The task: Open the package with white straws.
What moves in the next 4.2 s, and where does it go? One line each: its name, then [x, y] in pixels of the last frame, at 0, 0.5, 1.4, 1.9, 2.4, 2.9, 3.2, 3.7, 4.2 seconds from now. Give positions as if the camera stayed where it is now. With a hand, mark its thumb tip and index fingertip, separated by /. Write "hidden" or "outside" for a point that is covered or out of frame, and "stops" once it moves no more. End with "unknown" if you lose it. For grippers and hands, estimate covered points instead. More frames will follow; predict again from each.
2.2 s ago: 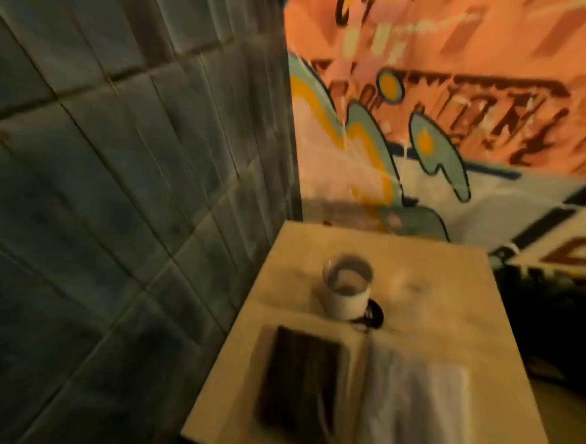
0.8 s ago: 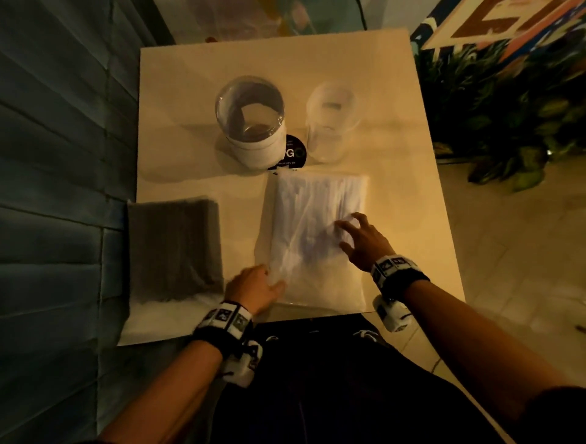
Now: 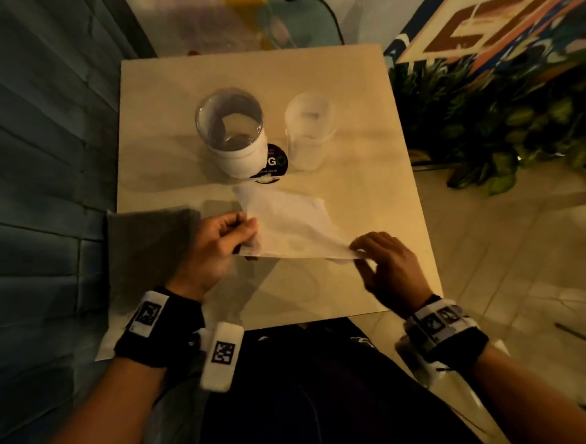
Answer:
package of white straws: [288, 229] [295, 228] [306, 229] [299, 221] [294, 234] [294, 217] [285, 217] [289, 237] [298, 258]
left hand: [253, 221]/[256, 232] [282, 213]/[273, 197] [272, 225]/[267, 226] [209, 242]/[203, 241] [249, 257]/[245, 260] [286, 242]/[279, 237] [235, 204]/[234, 223] [322, 242]/[310, 262] [276, 275]/[268, 224]
right hand: [355, 260]/[350, 248] [355, 209]/[351, 203] [368, 203]/[364, 205] [378, 185]/[374, 190] [323, 218]/[309, 187] [298, 238]/[295, 236] [327, 232]/[329, 234] [354, 249]/[359, 248] [365, 256]/[363, 253]

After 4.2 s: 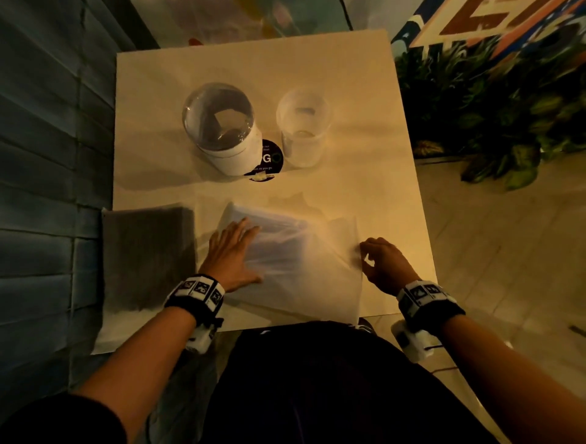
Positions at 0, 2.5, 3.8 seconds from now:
left hand: [264, 277]/[258, 226] [286, 280]/[262, 234] [288, 280]/[264, 234]
right hand: [356, 261]/[356, 257] [324, 246]/[322, 236] [345, 229]/[336, 232]

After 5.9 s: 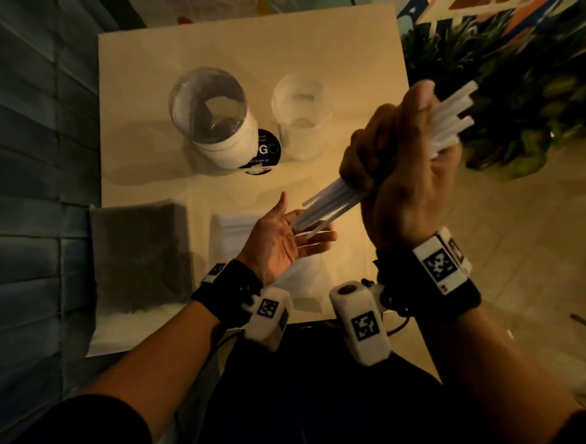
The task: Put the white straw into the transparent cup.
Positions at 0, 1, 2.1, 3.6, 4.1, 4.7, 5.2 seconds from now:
bunch of white straws: [385, 163] [366, 173] [329, 126] [320, 136] stops
left hand: [286, 195]/[321, 217] [317, 192]/[327, 206] [313, 171]/[310, 176] [278, 280]/[265, 222] stops
right hand: [407, 99]/[384, 133] [344, 122]/[349, 155] [311, 77]/[317, 100] [323, 246]/[329, 236] [328, 242]/[329, 244] [315, 228]/[318, 233] [321, 222]/[318, 230]

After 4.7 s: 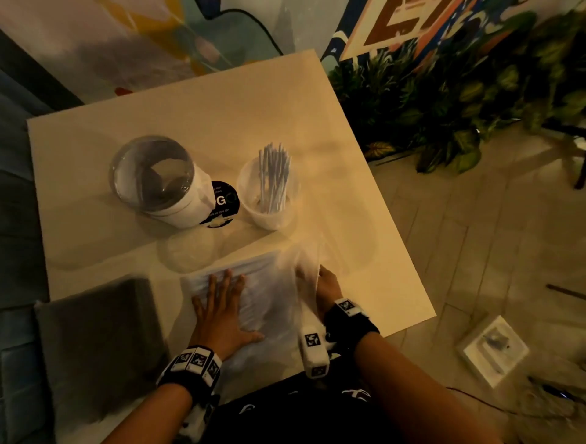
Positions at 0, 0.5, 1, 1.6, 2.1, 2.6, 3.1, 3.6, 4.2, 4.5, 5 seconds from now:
bunch of white straws: hidden hidden [307, 267] [363, 239] [378, 193] [322, 202] [295, 221] [299, 217] [291, 157] [275, 181] hidden
left hand: [267, 334]/[237, 275] [268, 333]/[238, 275] [267, 334]/[237, 276] [265, 334]/[239, 276] [264, 259]/[269, 261] [262, 249]/[284, 252] [273, 244]/[284, 249] [276, 241]/[286, 249] [276, 211]/[270, 212] [276, 212]/[271, 216] [277, 216]/[271, 211]
right hand: [289, 270]/[293, 273] [294, 261]/[293, 270] [325, 243]/[310, 258] [382, 193]/[379, 218] [387, 139]/[384, 182] [306, 148]/[285, 180] [251, 162]/[265, 192] [263, 172]/[279, 201] [272, 115]/[278, 139] [260, 124]/[271, 140] [316, 114]/[316, 127]

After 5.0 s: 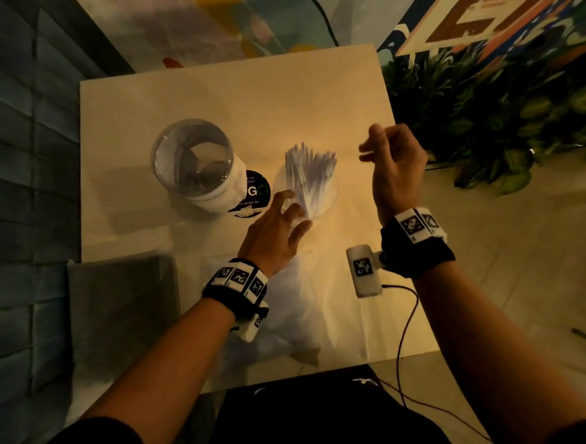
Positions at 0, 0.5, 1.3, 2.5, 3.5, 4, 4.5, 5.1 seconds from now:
bunch of white straws: hidden hidden hidden [320, 275] [431, 235] [340, 249] [398, 153] [316, 192]
left hand: [309, 222]/[303, 214] [270, 324]/[250, 265] [270, 324]/[252, 269] [269, 324]/[253, 268] [292, 284]/[294, 275] [304, 263]/[327, 284] [303, 221]/[296, 224] [307, 219]/[304, 219]
right hand: [373, 125]/[370, 139] [350, 286]/[344, 284] [307, 297]/[317, 299] [321, 270]/[320, 276] [446, 200]/[438, 237] [316, 226]/[319, 264] [390, 105]/[387, 138] [320, 122]/[326, 140]

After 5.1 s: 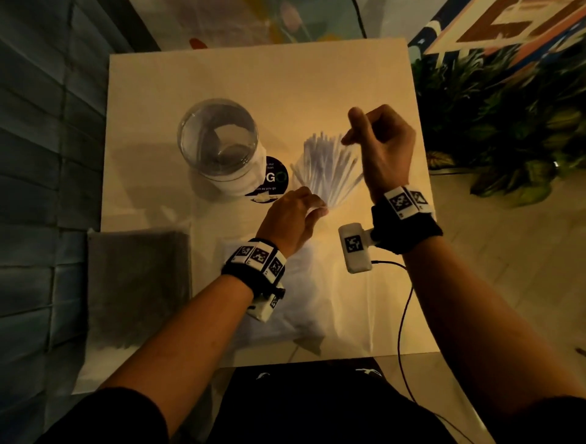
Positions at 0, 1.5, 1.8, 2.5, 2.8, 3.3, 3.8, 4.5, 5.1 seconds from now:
bunch of white straws: hidden hidden hidden hidden [334, 273] [349, 276] [355, 276] [450, 252] [331, 260]
left hand: [325, 207]/[322, 208] [276, 306]/[267, 256] [275, 306]/[268, 256] [276, 306]/[268, 255] [275, 305]/[269, 255] [277, 304]/[269, 255] [277, 304]/[269, 254] [280, 302]/[270, 260] [287, 256]/[318, 267]

